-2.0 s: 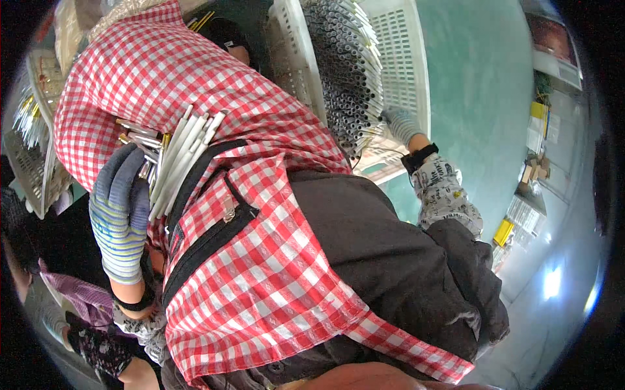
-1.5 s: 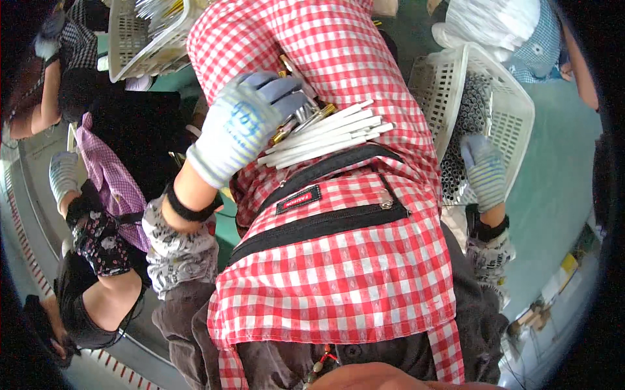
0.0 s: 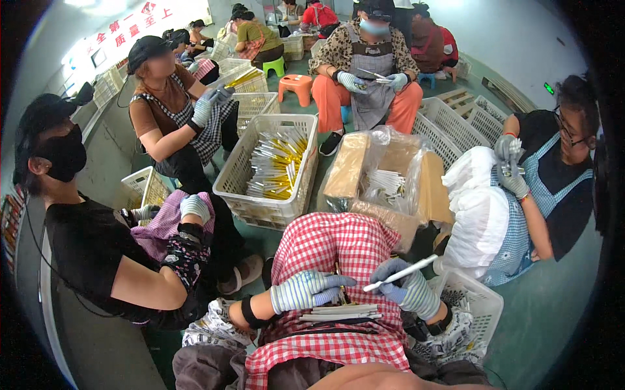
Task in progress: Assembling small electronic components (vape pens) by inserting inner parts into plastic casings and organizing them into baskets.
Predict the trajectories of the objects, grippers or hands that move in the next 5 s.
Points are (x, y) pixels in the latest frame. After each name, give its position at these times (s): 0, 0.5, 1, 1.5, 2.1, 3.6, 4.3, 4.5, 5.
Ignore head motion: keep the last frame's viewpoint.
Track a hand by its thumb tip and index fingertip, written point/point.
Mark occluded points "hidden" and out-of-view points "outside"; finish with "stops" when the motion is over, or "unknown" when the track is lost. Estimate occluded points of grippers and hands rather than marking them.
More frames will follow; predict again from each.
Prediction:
white tube casing: (400, 273) (393, 283) (388, 284) (377, 280) (377, 290) (350, 306) (369, 288) (432, 297) hidden
gold-tipped inner part: hidden (344, 290) (342, 294) (331, 285) (341, 297) hidden (362, 286) hidden hidden
left hand: (337, 292)/(353, 279) (341, 299)/(350, 284) (342, 302)/(349, 289) (335, 294)/(339, 283) (340, 301)/(344, 292) (332, 306)/(337, 295) (349, 286)/(353, 277) (325, 267)/(338, 252) (322, 267)/(337, 260)
right hand: (379, 286)/(375, 279) (373, 289)/(366, 285) (374, 290)/(362, 284) (388, 284)/(374, 276) (367, 297)/(363, 287) (354, 309)/(362, 309) (377, 294)/(382, 290) (445, 301)/(444, 294) (448, 368)/(445, 366)

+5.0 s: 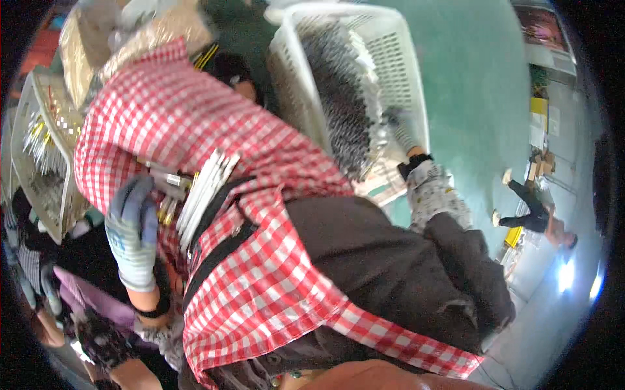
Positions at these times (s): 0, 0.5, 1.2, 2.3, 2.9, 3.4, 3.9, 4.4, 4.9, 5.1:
white tube casing: hidden hidden hidden (179, 84) (166, 148) (175, 179) (170, 198) (188, 185) (184, 192) (182, 205)
gold-tipped inner part: hidden hidden hidden hidden (101, 214) (131, 222) (135, 230) (156, 213) (164, 211) (169, 223)
left hand: (148, 207)/(145, 183) (160, 181)/(162, 157) (165, 203)/(155, 184) (129, 206)/(117, 183) (102, 232)/(101, 219) (136, 228)/(129, 205) (142, 236)/(134, 211) (166, 225)/(157, 198) (175, 227)/(163, 208) (177, 234)/(165, 223)
right hand: (392, 112)/(387, 111) (370, 116)/(371, 111) (197, 56)/(187, 47) (188, 117)/(185, 104) (167, 142)/(152, 151) (175, 176)/(158, 184) (175, 192)/(158, 195) (185, 205)/(170, 204) (215, 175)/(207, 161) (205, 197)/(203, 180)

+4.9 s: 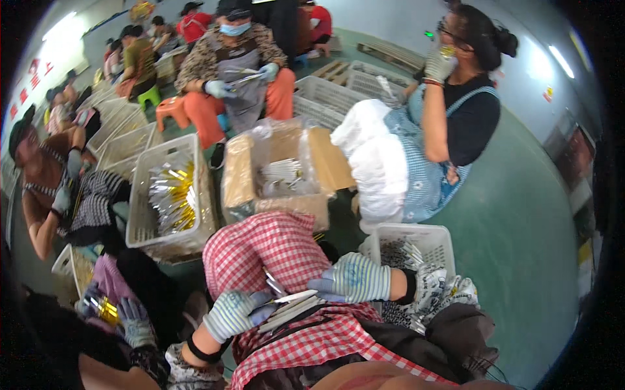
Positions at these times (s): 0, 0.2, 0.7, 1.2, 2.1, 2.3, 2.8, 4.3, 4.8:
white tube casing: hidden hidden hidden hidden hidden hidden hidden (319, 246) (304, 280)
gold-tipped inner part: hidden hidden hidden hidden hidden hidden hidden (253, 263) (286, 290)
left hand: (273, 313)/(268, 301) (272, 317)/(264, 310) (275, 313)/(267, 302) (283, 329)/(288, 322) (270, 308)/(281, 298) (268, 296)/(278, 288) (270, 292)/(275, 282) (255, 277)/(255, 253) (280, 302)/(288, 276)
right hand: (322, 294)/(320, 286) (311, 302)/(312, 295) (303, 299)/(302, 295) (313, 299)/(312, 295) (430, 292)/(427, 289) (421, 309)/(421, 305) (393, 271)/(390, 266) (323, 243)/(317, 246) (311, 284)/(306, 273)

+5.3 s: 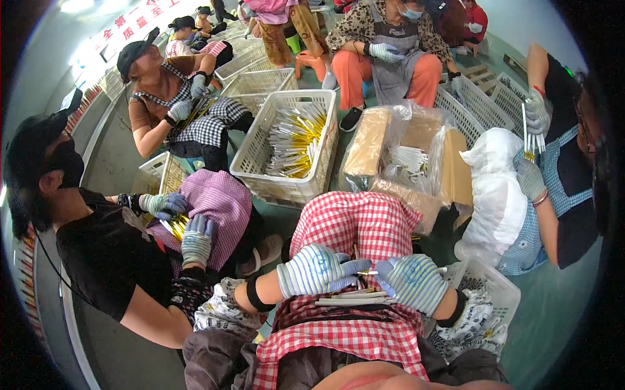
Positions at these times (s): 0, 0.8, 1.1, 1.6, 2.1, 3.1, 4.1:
white tube casing: (398, 271) (380, 272) (375, 280) (382, 288) hidden hidden hidden
gold-tipped inner part: (363, 273) (345, 270) (347, 276) hidden hidden hidden hidden
left hand: (355, 283)/(368, 260) (338, 278)/(345, 263) (336, 281)/(341, 265) (363, 290)/(371, 277) (355, 285)/(367, 274) (354, 284)/(361, 280) (355, 270)/(358, 266)
right hand: (381, 282)/(383, 271) (390, 279)/(397, 271) (386, 286)/(395, 284) (385, 299)/(387, 290) (471, 337)/(474, 332) (422, 309)/(423, 301) (394, 269)/(389, 263)

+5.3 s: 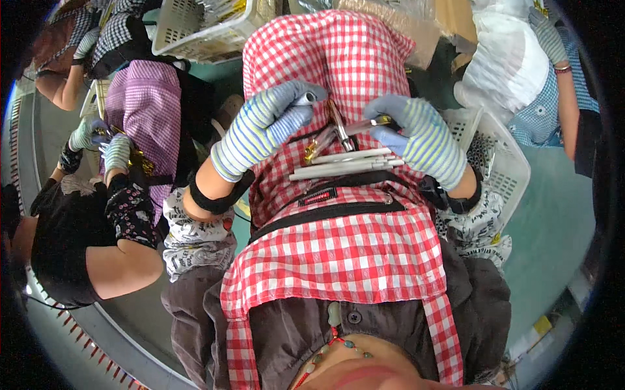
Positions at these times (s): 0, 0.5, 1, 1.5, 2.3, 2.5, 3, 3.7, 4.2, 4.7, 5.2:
white tube casing: hidden hidden (405, 113) (384, 107) (372, 108) (355, 107) (300, 129) (302, 120) (395, 122) hidden hidden
gold-tipped inner part: (305, 99) (298, 118) (249, 54) (262, 63) (259, 75) (253, 87) (193, 154) (200, 143) hidden hidden hidden
left hand: (309, 109)/(319, 94) (302, 132)/(309, 102) (204, 40)/(217, 20) (213, 47)/(223, 27) (208, 63)/(202, 43) (194, 65)/(201, 43) (81, 155)/(109, 143) (66, 158)/(110, 165) (348, 86)/(367, 75) (324, 156)/(345, 148) (324, 167)/(339, 153)
right hand: (376, 125)/(373, 109) (349, 152)/(338, 139) (418, 133)/(422, 111) (400, 129)/(397, 120) (390, 138)/(368, 92) (381, 121)/(367, 91) (321, 146)/(322, 146) (319, 134)/(325, 130) (421, 140)/(417, 127) (446, 245)/(446, 242) (428, 248)/(428, 246)

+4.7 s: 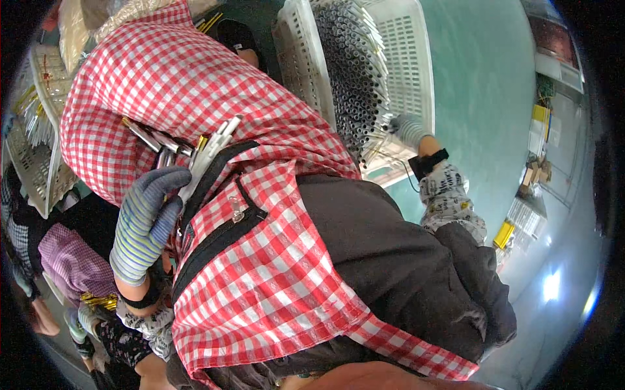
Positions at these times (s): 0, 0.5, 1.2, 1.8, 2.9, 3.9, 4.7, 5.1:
white tube casing: hidden hidden hidden hidden hidden (143, 150) (175, 143) (174, 158)
gold-tipped inner part: (198, 149) (198, 149) (165, 146) (132, 143) (129, 190) (119, 204) (152, 188) (156, 191)
left hand: (173, 203)/(181, 176) (188, 204)/(188, 178) (200, 170)/(191, 139) (142, 163)/(134, 134) (141, 203)/(131, 176) (132, 211)/(119, 172) (157, 192)/(149, 168) (165, 192)/(156, 167)
right hand: (394, 128)/(392, 125) (379, 143)/(377, 141) (212, 163)/(194, 154) (211, 159)/(204, 143) (204, 151)/(187, 147) (151, 150)/(151, 153) (180, 127)/(168, 132) (202, 142)/(195, 125)

